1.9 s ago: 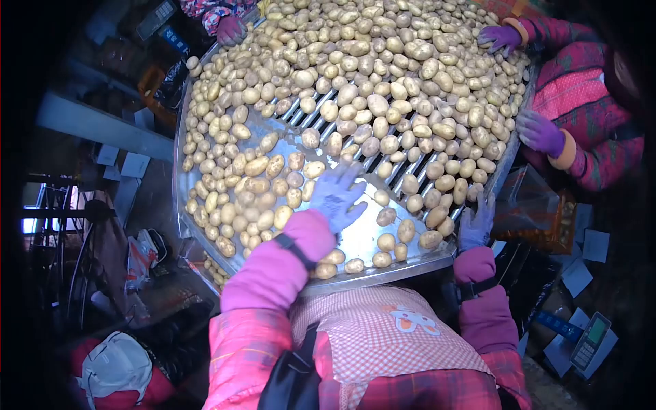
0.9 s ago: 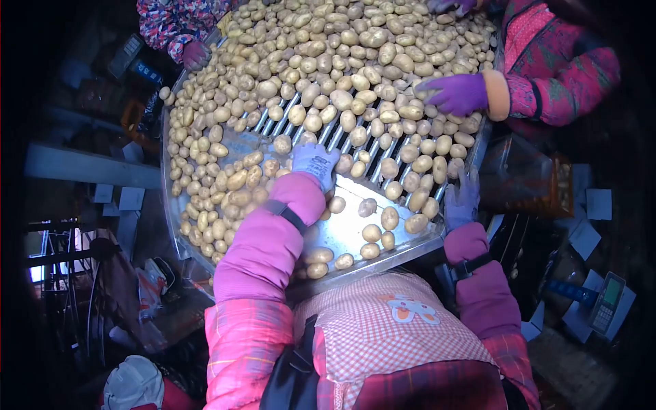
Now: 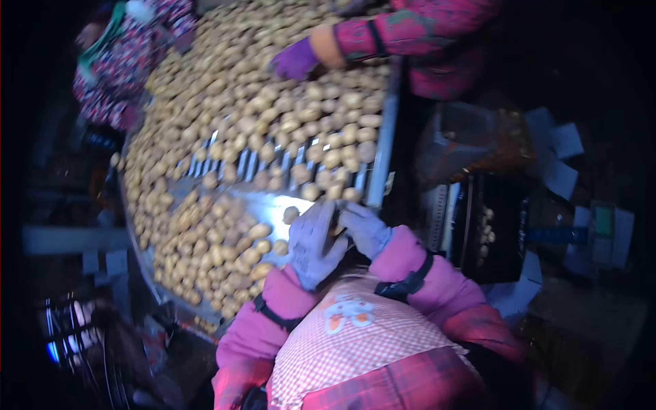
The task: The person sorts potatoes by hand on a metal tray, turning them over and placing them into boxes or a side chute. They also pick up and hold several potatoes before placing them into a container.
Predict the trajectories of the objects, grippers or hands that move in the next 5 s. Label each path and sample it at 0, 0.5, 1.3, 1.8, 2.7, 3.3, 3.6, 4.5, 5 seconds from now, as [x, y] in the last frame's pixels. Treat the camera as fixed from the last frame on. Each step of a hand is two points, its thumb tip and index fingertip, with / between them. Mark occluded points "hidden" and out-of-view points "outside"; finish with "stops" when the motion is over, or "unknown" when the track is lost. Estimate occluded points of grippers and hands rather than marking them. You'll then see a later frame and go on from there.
small yellow potato: [338, 217] [467, 149] hidden hidden hidden hidden hidden hidden hidden
left hand: [335, 236]/[324, 201] [289, 265]/[279, 245] [255, 238]/[232, 222] [180, 231]/[163, 231] [136, 184]/[128, 189] [159, 185]/[146, 176] [169, 171]/[159, 159] [189, 184]/[186, 176] [210, 192]/[201, 184]
right hand: [341, 212]/[334, 202] [460, 162]/[459, 155] [346, 191]/[350, 181] [351, 188]/[356, 182] [353, 189]/[358, 180] [352, 190]/[358, 182] [356, 188]/[362, 180] [345, 188]/[347, 186] [344, 190]/[346, 187]

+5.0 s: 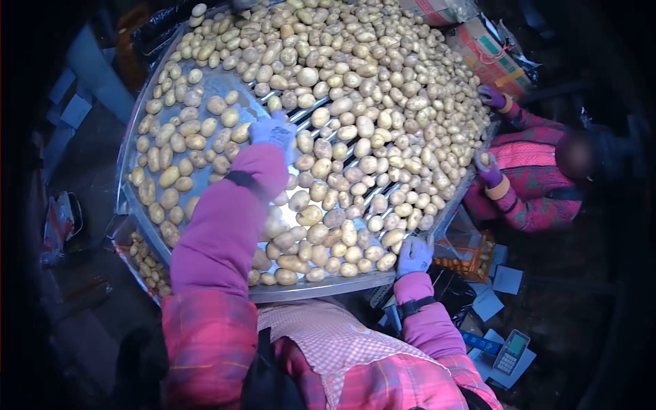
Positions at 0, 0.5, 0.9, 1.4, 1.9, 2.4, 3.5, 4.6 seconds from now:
handful of three potatoes: hidden hidden hidden hidden hidden [302, 309] [322, 316] [353, 318]
left hand: [293, 150]/[286, 132] [286, 166]/[280, 144] [298, 156]/[292, 132] [320, 145]/[296, 123] [331, 154]/[316, 142] [302, 298]/[304, 280] [318, 312]/[294, 297] [361, 329]/[347, 317]
right hand: [408, 242]/[408, 240] [402, 245]/[403, 244] [404, 244]/[405, 241] [412, 246]/[415, 239] [413, 246]/[414, 241] [366, 273]/[350, 246] [319, 297]/[290, 308] [361, 294]/[322, 307]

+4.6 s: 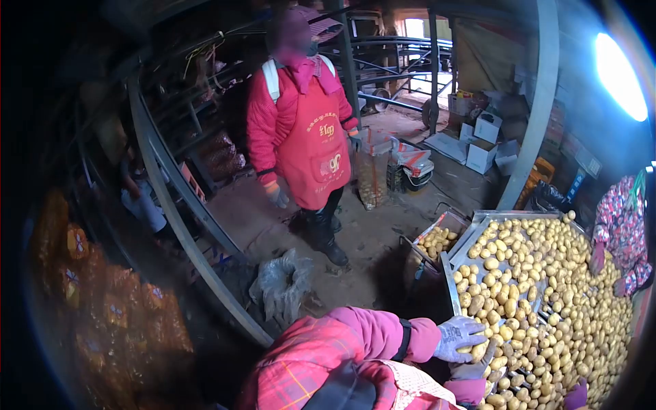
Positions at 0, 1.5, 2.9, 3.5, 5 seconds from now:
handful of three potatoes: [475, 351] outside outside outside hidden
left hand: [466, 359]/[486, 337] [477, 368]/[491, 365] [474, 366]/[489, 363] unknown
right hand: [497, 347]/[481, 328] outside outside outside [497, 358]/[510, 359]

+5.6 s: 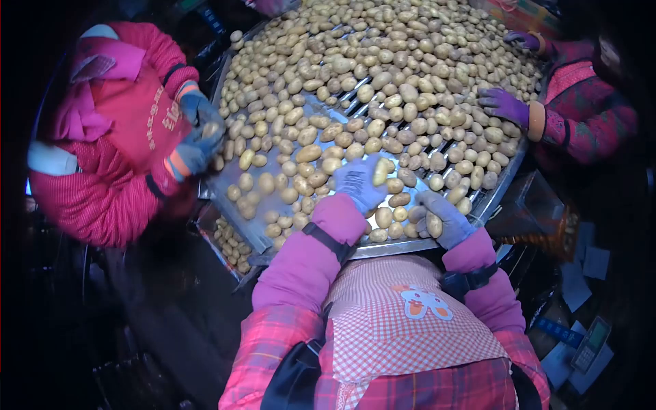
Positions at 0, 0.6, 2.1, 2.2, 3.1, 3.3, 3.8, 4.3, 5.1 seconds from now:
handful of brownish potatoes: hidden hidden hidden hidden [322, 219] [376, 200] [428, 254] [433, 234] hidden
left hand: [386, 188]/[381, 160] [361, 164]/[353, 142] [378, 206]/[364, 175] [348, 200]/[335, 177] [305, 259]/[303, 249] [309, 245]/[307, 231] [360, 213]/[357, 195] [396, 236]/[388, 220] [407, 243]/[405, 215]
right hand: [435, 195]/[419, 193] [433, 196]/[416, 198] [532, 248]/[534, 245] [524, 233]/[527, 227] [325, 226]/[311, 211] [375, 211]/[375, 186] [420, 255]/[418, 230] [437, 227]/[424, 214] [521, 255]/[524, 252]

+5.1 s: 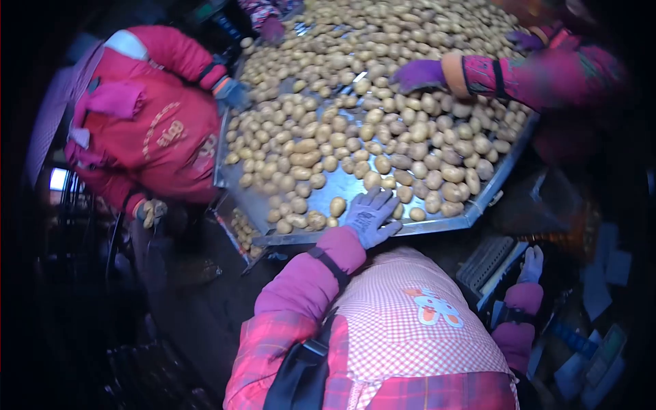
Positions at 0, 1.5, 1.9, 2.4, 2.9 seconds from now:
pair of round yellow potatoes: hidden hidden [276, 188] [442, 210] hidden
left hand: [396, 227]/[395, 199] [279, 183]/[272, 168] [283, 196]/[282, 175] [414, 203]/[427, 195] [262, 195]/[267, 189]
right hand: [530, 250]/[534, 247] [446, 178]/[459, 167] [447, 180]/[460, 168] [455, 203]/[441, 189] [544, 306]/[539, 299]

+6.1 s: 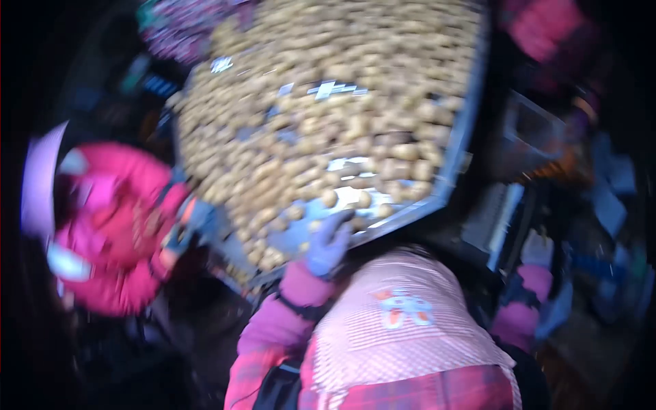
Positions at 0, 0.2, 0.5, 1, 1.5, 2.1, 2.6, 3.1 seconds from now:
left hand: [348, 228]/[348, 213] [313, 231]/[308, 219] [279, 205]/[259, 193] [271, 189]/[253, 174] [249, 194]/[239, 185] [239, 174]/[226, 160] [244, 174]/[234, 167] [294, 187]/[282, 167]
right hand: [535, 237]/[537, 229] [500, 182]/[503, 173] [407, 165]/[412, 146] stops

